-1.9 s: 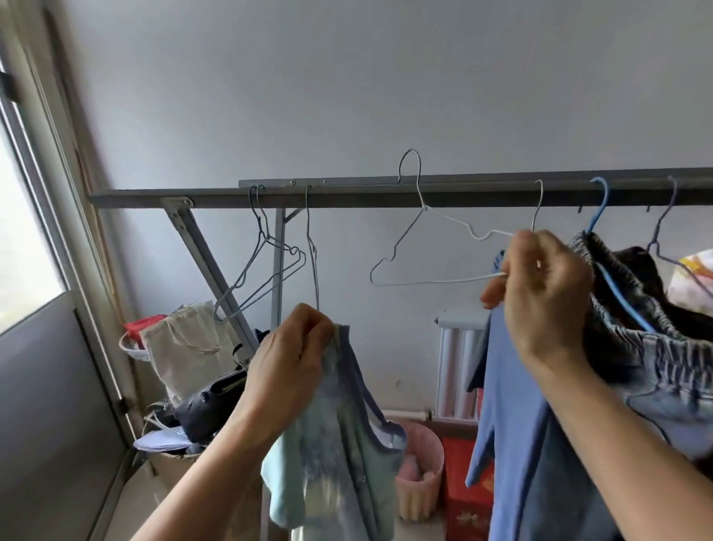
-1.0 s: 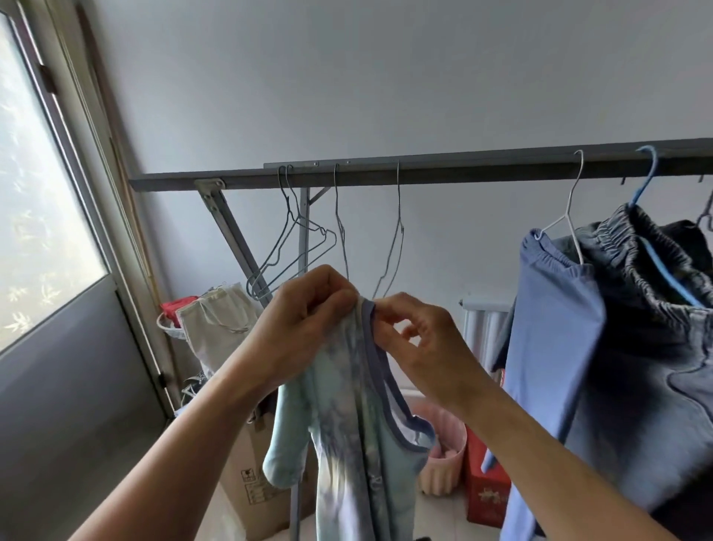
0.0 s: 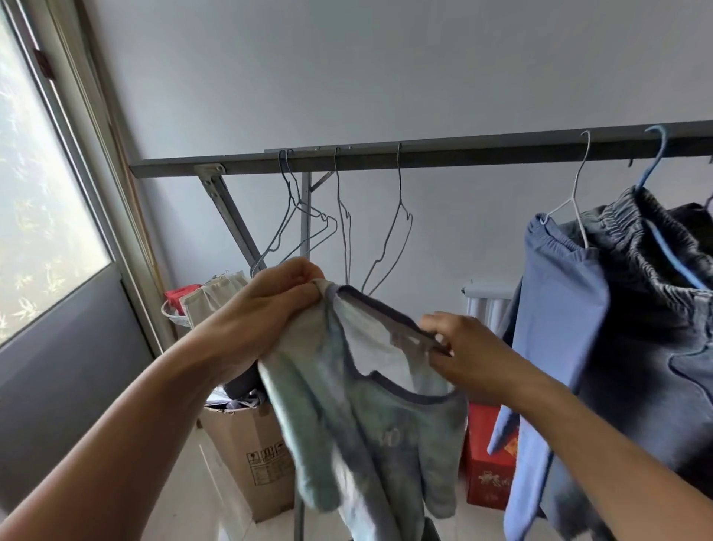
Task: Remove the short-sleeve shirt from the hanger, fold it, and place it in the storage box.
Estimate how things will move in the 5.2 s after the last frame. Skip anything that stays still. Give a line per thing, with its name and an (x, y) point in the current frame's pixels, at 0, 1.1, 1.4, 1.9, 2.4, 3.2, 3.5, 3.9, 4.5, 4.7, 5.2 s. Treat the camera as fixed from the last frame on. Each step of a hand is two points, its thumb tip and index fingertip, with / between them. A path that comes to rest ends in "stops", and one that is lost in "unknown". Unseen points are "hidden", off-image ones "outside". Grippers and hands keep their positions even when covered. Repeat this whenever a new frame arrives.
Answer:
tie-dye short-sleeve shirt: (373, 429) (392, 422) (409, 426) (413, 440) (437, 451) (396, 408) (372, 390) (396, 364) (383, 382) (372, 381) (440, 419)
left hand: (320, 288)/(329, 297) (303, 281)/(296, 310) (324, 289)/(325, 316) (399, 308)/(402, 328) (400, 299)/(424, 324) (425, 288)/(388, 304) (405, 259)/(379, 288) (389, 258)/(371, 278) (400, 230)/(411, 250) (407, 232)/(399, 243) (381, 338)/(377, 305)
right hand: (425, 350)/(430, 357) (477, 305)/(503, 308) (456, 295)/(472, 313) (406, 305)/(410, 324) (409, 295)/(413, 324) (454, 346)/(465, 354) (480, 314)/(492, 346) (497, 321)/(488, 328) (395, 376)/(381, 338) (394, 361)/(384, 356) (439, 341)/(425, 337)

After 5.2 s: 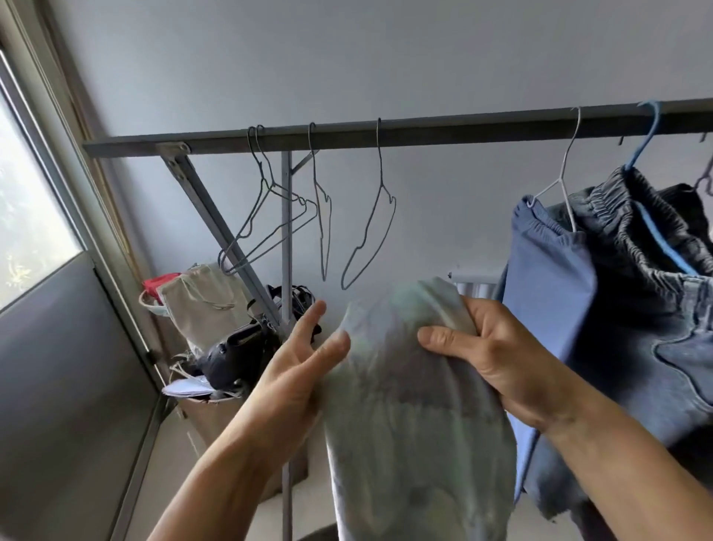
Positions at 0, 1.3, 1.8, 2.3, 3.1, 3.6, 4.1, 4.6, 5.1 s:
tie-dye short-sleeve shirt: (418, 418) (402, 398) (396, 413) (398, 391) (395, 373) (397, 411) (366, 432) (306, 469) outside
left hand: (352, 334)/(353, 295) (347, 348)/(361, 358) (309, 304)/(320, 320) (367, 402)/(364, 319) (329, 331)/(338, 337) (311, 333)/(346, 353) (285, 401)/(313, 401) (269, 444)/(286, 449) (283, 531)/(269, 528)
right hand: (418, 334)/(404, 329) (458, 275)/(427, 297) (457, 315)/(421, 330) (443, 346)/(425, 331) (460, 286)/(464, 279) (469, 267)/(450, 291) (398, 376)/(385, 384) (362, 383)/(306, 427) (322, 522)/(322, 525)

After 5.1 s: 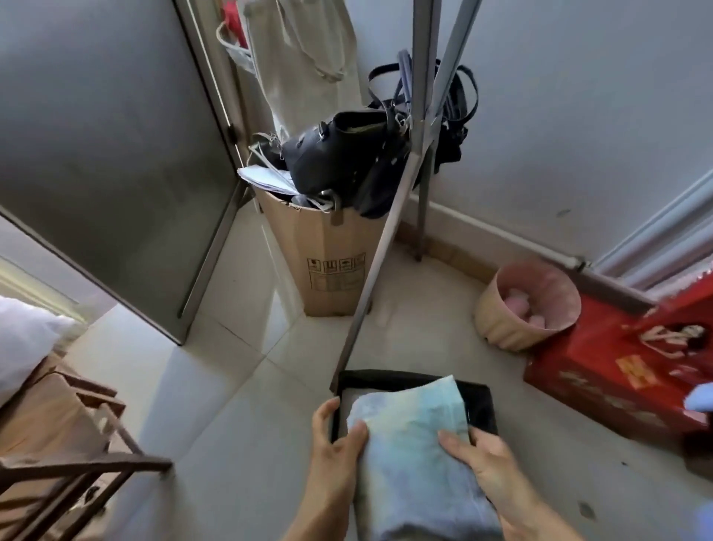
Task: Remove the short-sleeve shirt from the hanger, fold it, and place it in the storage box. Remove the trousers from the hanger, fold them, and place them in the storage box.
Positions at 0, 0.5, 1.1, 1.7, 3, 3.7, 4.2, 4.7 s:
tie-dye short-sleeve shirt: (418, 463) (386, 449) (365, 418) (371, 410) hidden hidden hidden hidden
blue trousers: (700, 398) hidden hidden hidden outside outside outside outside
left hand: (375, 424)/(352, 402) (361, 464)/(360, 426) (352, 438)/(347, 409) (380, 420)/(381, 406) unknown
right hand: (434, 438)/(428, 435) (404, 457)/(399, 444) (386, 434)/(397, 415) (398, 419)/(394, 411) unknown

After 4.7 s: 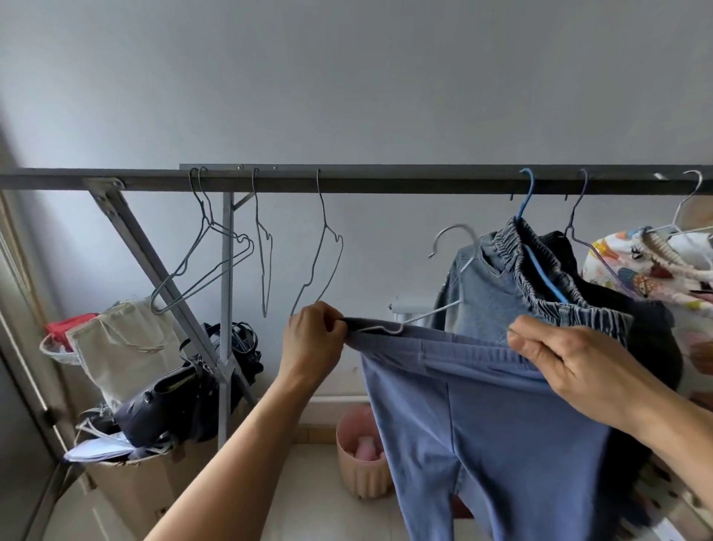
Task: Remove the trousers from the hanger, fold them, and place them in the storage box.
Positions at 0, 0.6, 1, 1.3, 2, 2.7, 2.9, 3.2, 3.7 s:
blue trousers: (485, 429) (417, 417) (413, 400) (408, 387) (408, 397) (398, 442) (338, 433) (346, 403) (343, 390)
white wire hanger: (462, 312) (542, 260) (490, 209) (525, 208) (499, 217) (461, 222) (445, 228) (428, 241) (405, 260)
left hand: (335, 324)/(344, 325) (355, 323)/(356, 326) (357, 348)/(362, 344) (346, 331)/(341, 334) (364, 347)/(353, 353) (382, 372)/(373, 373) (360, 345)/(356, 343) (334, 319)/(341, 317) (313, 293)/(329, 285)
right hand: (512, 338)/(531, 359) (526, 309)/(521, 322) (501, 264)/(485, 272) (506, 258)/(501, 258) (469, 267)/(472, 267) (463, 252)/(453, 258) (464, 240)/(453, 258) (442, 236)/(428, 253) (415, 258)/(416, 263)

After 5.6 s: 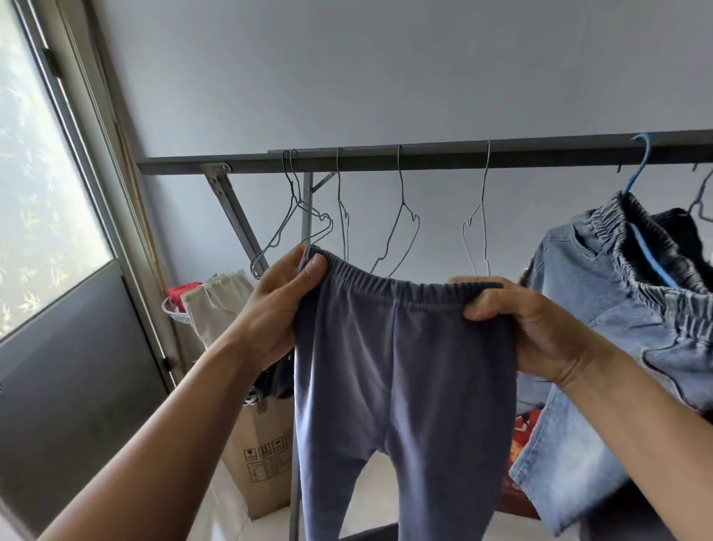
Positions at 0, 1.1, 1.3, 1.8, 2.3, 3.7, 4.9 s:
blue trousers: (401, 390) (401, 359) (415, 362) (416, 360) (396, 422) (399, 404) (407, 408)
left hand: (326, 261)/(333, 272) (358, 253)/(399, 266) (372, 316)/(390, 317) (397, 421)/(409, 397) (382, 348)/(388, 341) (378, 338)/(377, 334) (368, 325)/(384, 331)
right hand: (471, 330)/(440, 308) (404, 264)/(401, 247) (426, 230)/(426, 229) (447, 202)/(452, 233) (451, 287)/(429, 312) (425, 330)/(427, 327) (422, 353)/(423, 332)

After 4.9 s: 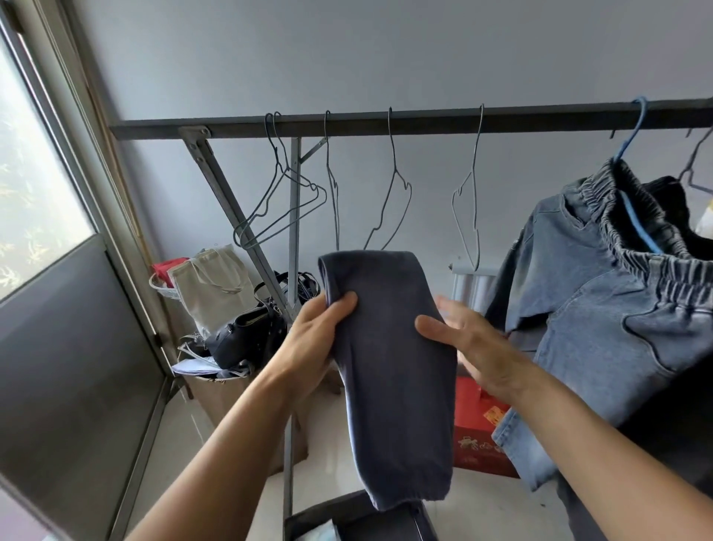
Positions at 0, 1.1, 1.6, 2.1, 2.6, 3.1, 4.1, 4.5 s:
blue trousers: (392, 374) (358, 386) (349, 376) (305, 397) (288, 415) (298, 484) outside (304, 538)
left hand: (354, 294)/(371, 300) (332, 294)/(336, 340) (304, 293)/(334, 319) (245, 325)/(268, 348) (243, 396)/(261, 407) (287, 487)/(277, 477) outside outside
right hand: (408, 320)/(411, 301) (425, 275)/(391, 321) (355, 352)/(367, 322) (317, 348)/(321, 342) (287, 395)/(289, 402) (306, 483)/(303, 483) outside outside/(331, 533)

